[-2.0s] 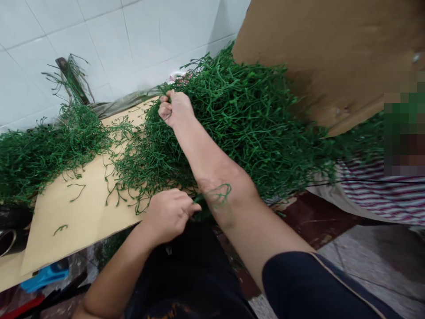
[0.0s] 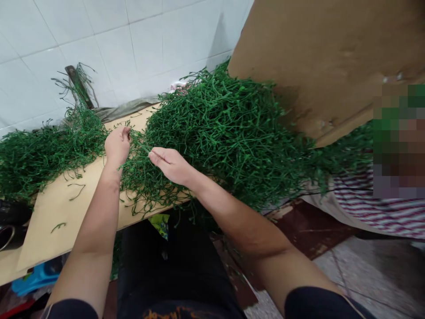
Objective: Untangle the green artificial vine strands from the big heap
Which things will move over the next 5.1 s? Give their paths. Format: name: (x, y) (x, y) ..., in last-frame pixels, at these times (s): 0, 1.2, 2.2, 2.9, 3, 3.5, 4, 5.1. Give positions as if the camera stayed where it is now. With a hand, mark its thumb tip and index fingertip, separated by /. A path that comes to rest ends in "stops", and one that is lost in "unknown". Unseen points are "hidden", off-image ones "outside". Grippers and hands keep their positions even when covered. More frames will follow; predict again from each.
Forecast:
green artificial vine strand: hidden hidden hidden (148, 135) (147, 137) (149, 141) (83, 131) hidden
green artificial vine strand: hidden hidden hidden hidden hidden hidden (149, 164) (141, 153)
left hand: (126, 128)/(129, 139) (142, 164)/(130, 178) (156, 176)/(154, 191) (130, 162)/(128, 157) (125, 156)/(117, 147) (138, 144)/(141, 154) (94, 134)/(98, 147) (130, 140)/(133, 148)
right hand: (146, 152)/(162, 163) (138, 162)/(135, 154) unknown

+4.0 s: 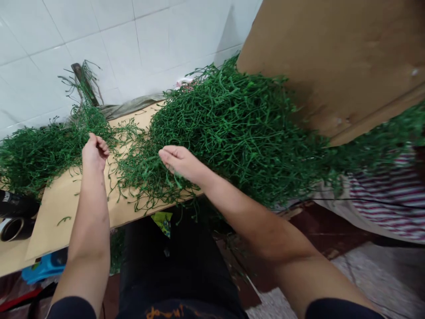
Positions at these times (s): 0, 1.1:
green artificial vine strand: (151, 159) (144, 149)
left hand: (98, 130)/(102, 142) (133, 136)/(136, 144)

